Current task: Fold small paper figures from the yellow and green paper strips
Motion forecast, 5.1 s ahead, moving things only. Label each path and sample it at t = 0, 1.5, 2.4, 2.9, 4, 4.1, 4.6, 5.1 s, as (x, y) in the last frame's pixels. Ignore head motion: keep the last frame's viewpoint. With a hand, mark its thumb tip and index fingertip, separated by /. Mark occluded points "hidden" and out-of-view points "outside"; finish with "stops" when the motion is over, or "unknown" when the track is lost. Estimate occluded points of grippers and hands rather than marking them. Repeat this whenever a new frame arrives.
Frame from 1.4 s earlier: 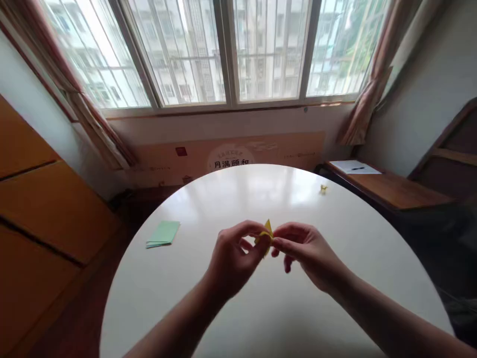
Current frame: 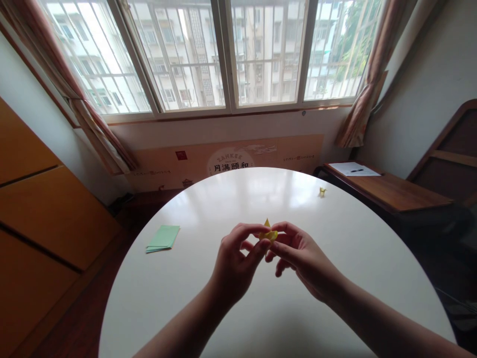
yellow folded paper figure: (268, 234) (263, 237) (262, 236) (265, 241) (267, 243) (268, 243) (268, 245) (261, 247)
left hand: (269, 240)/(269, 235) (253, 242)/(265, 236) (251, 245)/(259, 240) (252, 244)/(261, 243) (261, 242)/(266, 239) (262, 241)/(268, 239) (266, 242)/(267, 240) (262, 238)/(268, 231)
right hand: (268, 243)/(268, 237) (264, 245)/(266, 246) (263, 244)/(267, 247) (270, 235)/(258, 237) (270, 234)/(261, 239) (270, 232)/(262, 237) (270, 235)/(262, 240) (264, 245)/(258, 247)

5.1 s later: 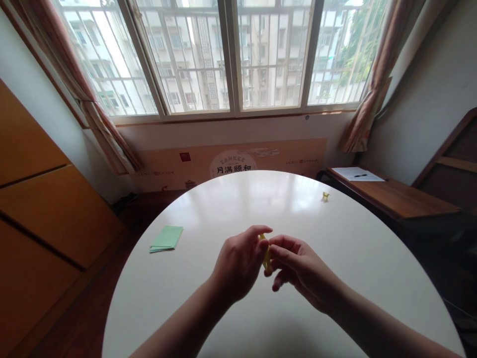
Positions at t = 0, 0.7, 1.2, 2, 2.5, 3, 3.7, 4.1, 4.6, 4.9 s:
yellow folded paper figure: (265, 251) (265, 247) (271, 241) (277, 238) (274, 235) (278, 241) (283, 238) (282, 238) (280, 241) (278, 239)
left hand: (267, 242)/(272, 235) (267, 241)/(259, 236) (268, 242)/(269, 240) (270, 244)/(272, 243) (266, 241)/(270, 241) (274, 253)/(283, 251) (278, 252)/(286, 257) (276, 251)/(285, 253) (271, 249)/(279, 247) (273, 244)/(266, 240)
right hand: (269, 248)/(262, 250) (269, 253)/(270, 241) (273, 248)/(272, 241) (271, 250)/(278, 246) (282, 243)/(283, 228) (283, 245)/(284, 242) (286, 238)/(282, 233) (289, 236)/(284, 232) (294, 240)/(290, 244) (278, 248)/(285, 224)

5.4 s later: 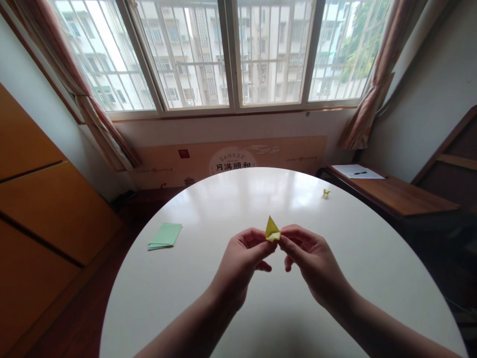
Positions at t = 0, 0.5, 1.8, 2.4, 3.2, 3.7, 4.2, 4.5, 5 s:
yellow folded paper figure: (272, 231) (268, 230) (270, 237) (276, 246) (271, 243) (269, 238) stops
left hand: (281, 238)/(273, 244) (281, 237)/(271, 246) (269, 243)/(274, 232) (273, 247)/(276, 248) (276, 246)/(271, 239) (276, 248)/(271, 235) (267, 240)/(270, 236) (262, 243)/(269, 237) (264, 237)/(266, 230)
right hand: (276, 241)/(273, 237) (275, 239)/(271, 244) (277, 241)/(277, 250) (277, 251)/(278, 257) (277, 252)/(276, 258) (274, 245)/(267, 247) (278, 245)/(272, 236) (277, 244)/(273, 236) (273, 247)/(270, 237)

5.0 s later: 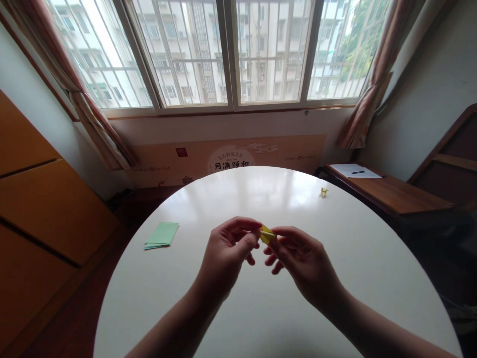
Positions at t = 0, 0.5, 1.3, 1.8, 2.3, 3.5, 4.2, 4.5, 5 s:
yellow folded paper figure: (267, 236) (269, 236) (268, 238) (267, 246) (268, 251) (272, 234) stops
left hand: (260, 236)/(263, 230) (265, 233)/(267, 235) (267, 238)/(265, 231) (271, 239)/(261, 238) (272, 244)/(262, 241) (275, 234)/(277, 248) (272, 239)/(265, 238) stops
right hand: (270, 246)/(267, 236) (271, 246)/(267, 237) (271, 245)/(263, 242) (269, 247)/(259, 247) (270, 247)/(260, 252) (276, 236)/(268, 237) (275, 237)/(266, 239) (271, 240)/(263, 240) (273, 239)/(268, 242)

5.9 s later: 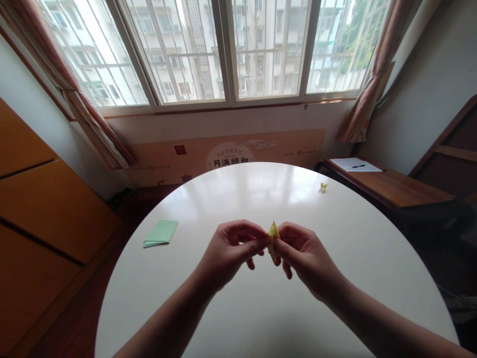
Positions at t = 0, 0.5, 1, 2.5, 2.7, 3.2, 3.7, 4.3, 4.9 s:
yellow folded paper figure: (274, 241) (273, 241) (267, 240) (263, 248) (263, 243) (262, 246) (263, 251) (264, 254) (265, 255)
left hand: (271, 242)/(268, 242) (272, 239)/(268, 235) (263, 237)/(262, 233) (264, 235)/(266, 238) (263, 231)/(264, 235) (265, 232)/(266, 236) (260, 230)/(260, 236) (258, 235)/(260, 242) (254, 227)/(253, 244)
right hand: (266, 243)/(270, 249) (266, 244)/(268, 251) (267, 237)/(260, 245) (266, 242)/(261, 258) (265, 237)/(256, 250) (261, 240)/(256, 258) (263, 245)/(261, 264) (267, 250)/(263, 266) (268, 252)/(266, 269)

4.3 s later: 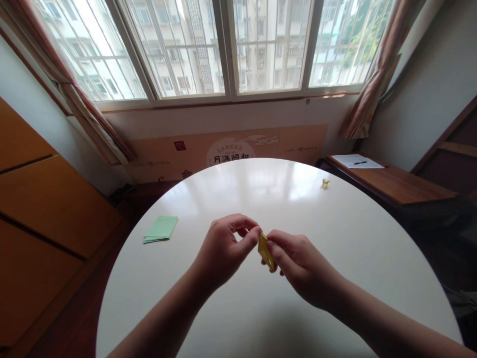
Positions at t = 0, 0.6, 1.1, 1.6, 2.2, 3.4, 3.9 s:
yellow folded paper figure: (265, 251) (266, 252) (271, 252) (271, 232) (274, 229) (278, 228) (280, 227)
left hand: (259, 231)/(261, 239) (255, 223)/(255, 240) (267, 237)/(270, 236) (264, 224)/(264, 226) (273, 230)/(271, 235) (273, 233)/(271, 241) (277, 235)/(274, 246)
right hand: (268, 246)/(264, 263) (269, 248)/(268, 265) (272, 246)/(267, 264) (267, 242)/(274, 227) (272, 239)/(272, 226) (276, 227)/(274, 238) (274, 229)/(271, 236)

